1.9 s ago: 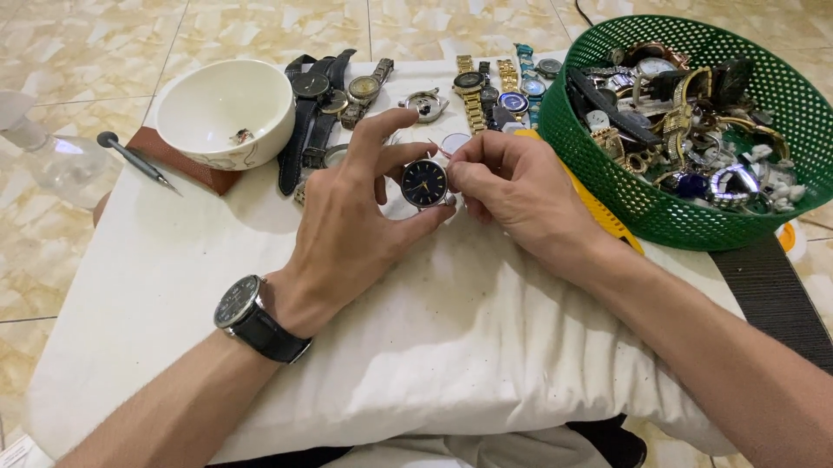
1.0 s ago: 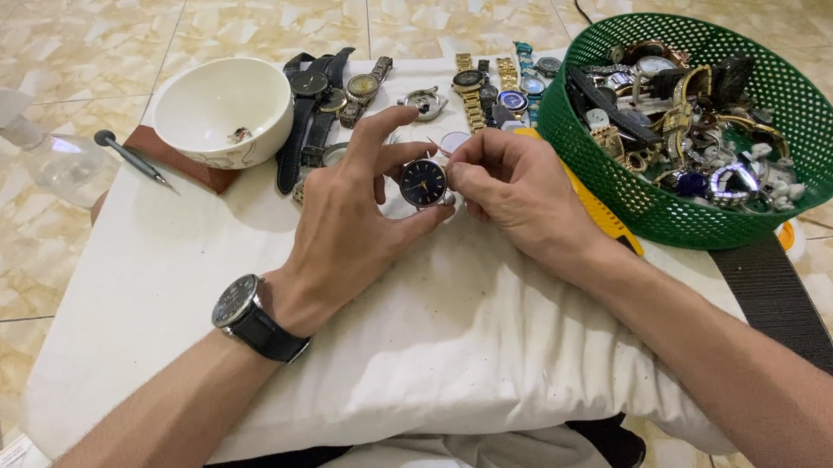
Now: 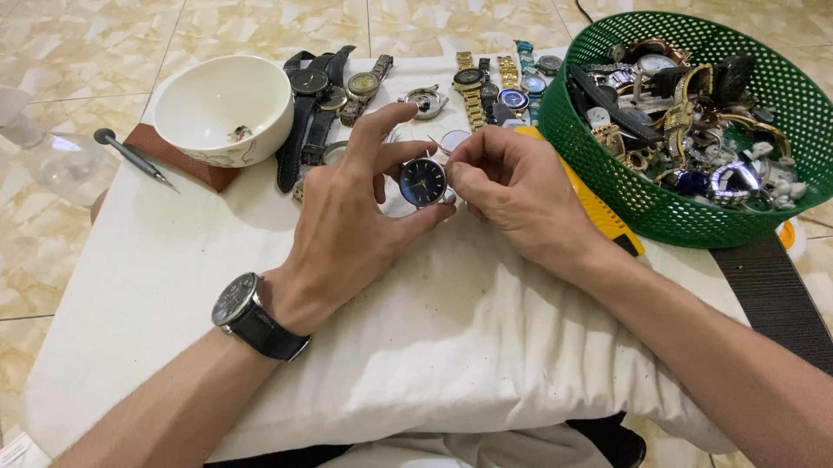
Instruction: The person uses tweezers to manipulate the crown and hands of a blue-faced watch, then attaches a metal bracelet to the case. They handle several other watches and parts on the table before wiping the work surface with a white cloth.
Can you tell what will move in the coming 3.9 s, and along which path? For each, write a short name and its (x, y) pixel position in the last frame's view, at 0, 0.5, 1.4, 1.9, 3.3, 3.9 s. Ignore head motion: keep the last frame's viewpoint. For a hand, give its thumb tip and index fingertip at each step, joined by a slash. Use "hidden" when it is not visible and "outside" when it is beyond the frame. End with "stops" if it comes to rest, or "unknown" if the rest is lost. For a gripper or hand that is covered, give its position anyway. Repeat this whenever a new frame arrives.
blue-faced strapless watch: (422, 182) (422, 184) (422, 168) (436, 172) stops
left hand: (439, 216)/(410, 106) (440, 216)/(410, 105) (449, 202)/(411, 97) (460, 215)/(422, 95) (451, 213)/(412, 95) (449, 213)/(410, 91)
right hand: (455, 175)/(450, 176) (457, 177)/(451, 177) (461, 168)/(444, 161) (472, 165)/(450, 167) (470, 159)/(420, 169) (471, 157)/(420, 169)

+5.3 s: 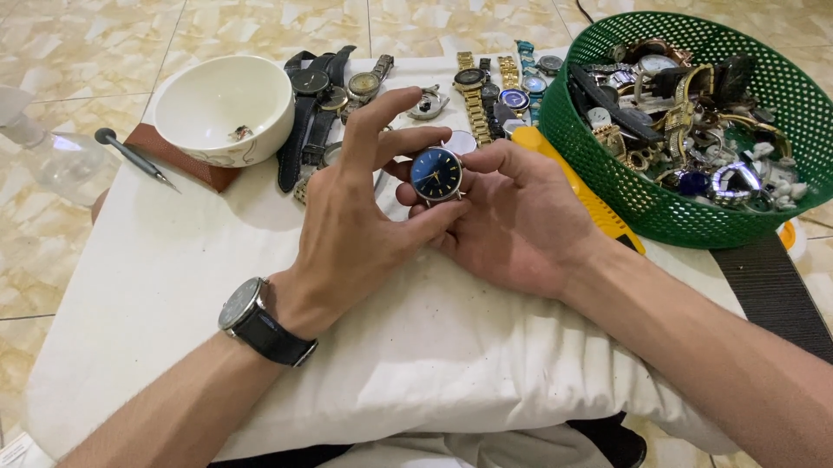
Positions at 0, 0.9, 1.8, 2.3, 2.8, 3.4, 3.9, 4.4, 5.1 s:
right hand: (472, 157)/(436, 173) (472, 159)/(445, 177) (473, 159)/(447, 176) (471, 160)/(419, 168) (473, 160)/(447, 174) (473, 160)/(436, 174) (473, 159)/(447, 175) (471, 160)/(424, 169) (470, 160)/(420, 168)

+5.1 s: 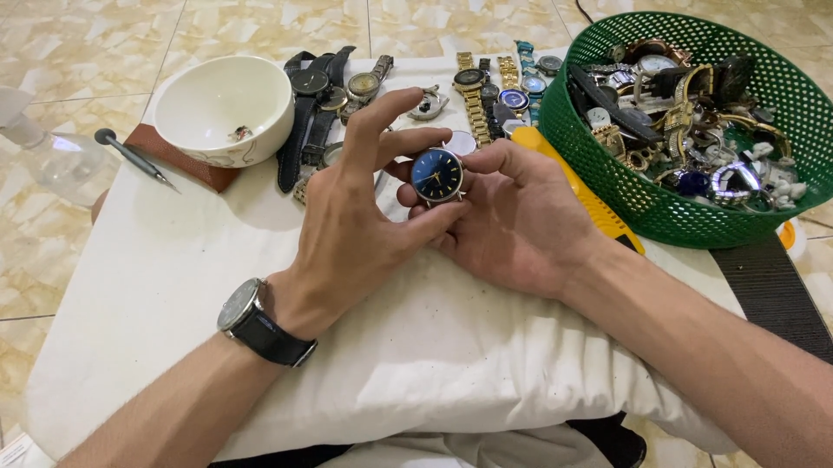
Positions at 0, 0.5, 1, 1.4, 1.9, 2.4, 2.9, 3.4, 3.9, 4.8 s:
blue-faced strapless watch: (436, 174) (430, 170) (435, 178) (435, 174) (434, 173) (433, 173) (445, 182) (428, 193) (445, 154) (442, 160)
left hand: (449, 217)/(410, 94) (454, 207)/(410, 95) (452, 216)/(421, 102) (452, 213)/(417, 102) (454, 215)/(419, 102) (455, 212)/(417, 99) (389, 181)/(373, 87) (393, 170)/(370, 86) (446, 199)/(421, 100) (446, 197)/(431, 123)
right hand: (470, 160)/(420, 167) (475, 144)/(420, 170) (467, 155)/(424, 166) (471, 154)/(431, 175) (469, 152)/(431, 166) (467, 151)/(429, 165) (436, 209)/(434, 161) (420, 215)/(415, 189) (478, 136)/(446, 148) (472, 143)/(442, 153)

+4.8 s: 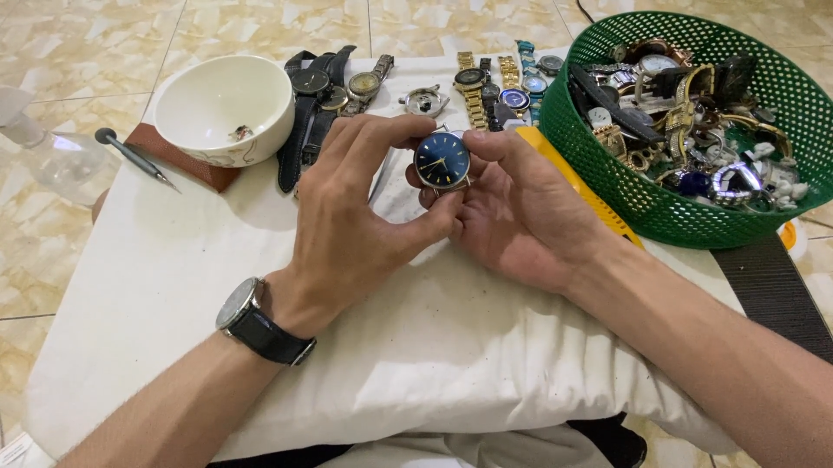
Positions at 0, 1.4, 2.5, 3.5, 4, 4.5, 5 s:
blue-faced strapless watch: (441, 160) (441, 158) (442, 157) (434, 179) (423, 183) stops
left hand: (446, 197)/(430, 122) (446, 197)/(430, 123) (447, 195)/(434, 123) (440, 204)/(427, 155) (414, 199)/(411, 142) (428, 219)/(411, 143) (426, 210)/(404, 131)
right hand: (471, 142)/(442, 153) (492, 131)/(440, 158) (490, 130)/(437, 154) (461, 166)/(440, 165) (459, 199)/(447, 176) (471, 196)/(459, 159) (470, 195)/(458, 169)

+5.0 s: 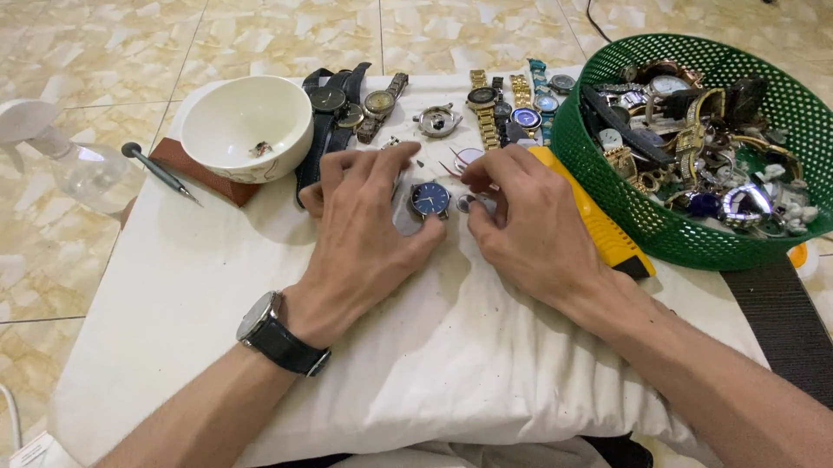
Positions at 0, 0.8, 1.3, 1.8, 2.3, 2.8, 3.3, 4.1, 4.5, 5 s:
empty watch case with metal bracelet: (381, 162) (373, 177) (393, 154) (444, 152) (453, 156) (466, 183) (467, 188) (453, 189) (453, 193) (455, 196)
left hand: (436, 222)/(416, 146) (381, 180)/(357, 99) (393, 145)/(374, 134) (453, 198)/(406, 125) (453, 189)/(423, 115) (469, 217)/(450, 152) (469, 221)/(452, 155) (448, 195)/(442, 160) (435, 179)/(440, 164) (453, 196)/(446, 170)
right hand: (479, 208)/(468, 183) (464, 210)/(461, 197) (445, 208)/(427, 180) (482, 205)/(450, 118) (485, 175)/(464, 125) (472, 177)/(483, 173) (475, 171)/(474, 176) (463, 188)/(462, 178) (476, 170)/(458, 179) (483, 174)/(468, 178)

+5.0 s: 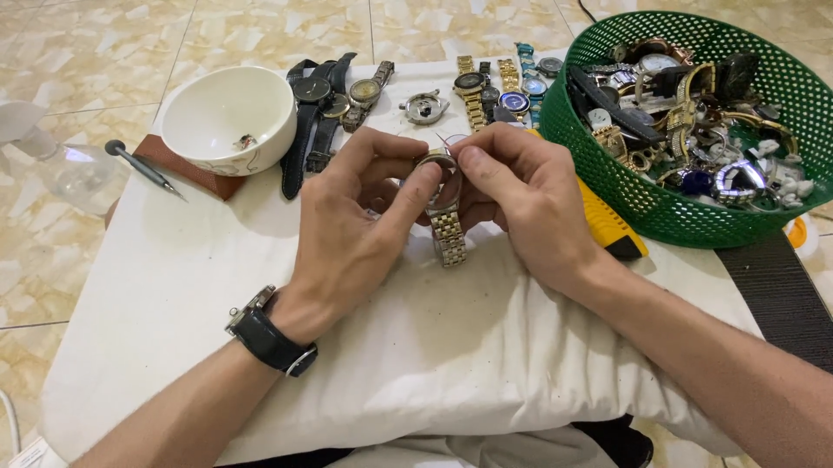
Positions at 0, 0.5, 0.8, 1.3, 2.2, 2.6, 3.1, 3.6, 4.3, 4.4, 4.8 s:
empty watch case with metal bracelet: (437, 182) (446, 177) (448, 169) (443, 168) (364, 133) (307, 129) (379, 131) (356, 138) (375, 141) (402, 161) (386, 185)
pink tweezers: hidden hidden hidden hidden (473, 165) (473, 165) (473, 165) (470, 158) (476, 155) (466, 152) (464, 124)
left hand: (434, 181)/(427, 155) (471, 231)/(434, 136) (465, 226)/(433, 126) (457, 207)/(431, 131) (368, 150)/(341, 92) (338, 159)/(300, 85) (392, 189)/(365, 79) (369, 157)/(349, 91) (393, 185)/(367, 84) (419, 199)/(409, 108) (391, 187)/(406, 172)
right hand: (466, 159)/(451, 164) (475, 149)/(463, 149) (483, 151)/(468, 140) (498, 198)/(449, 128) (475, 168)/(466, 133) (437, 217)/(418, 139) (439, 186)/(430, 133) (464, 155)/(467, 159) (482, 165)/(492, 149) (477, 163)/(488, 155) (474, 143)/(467, 129)

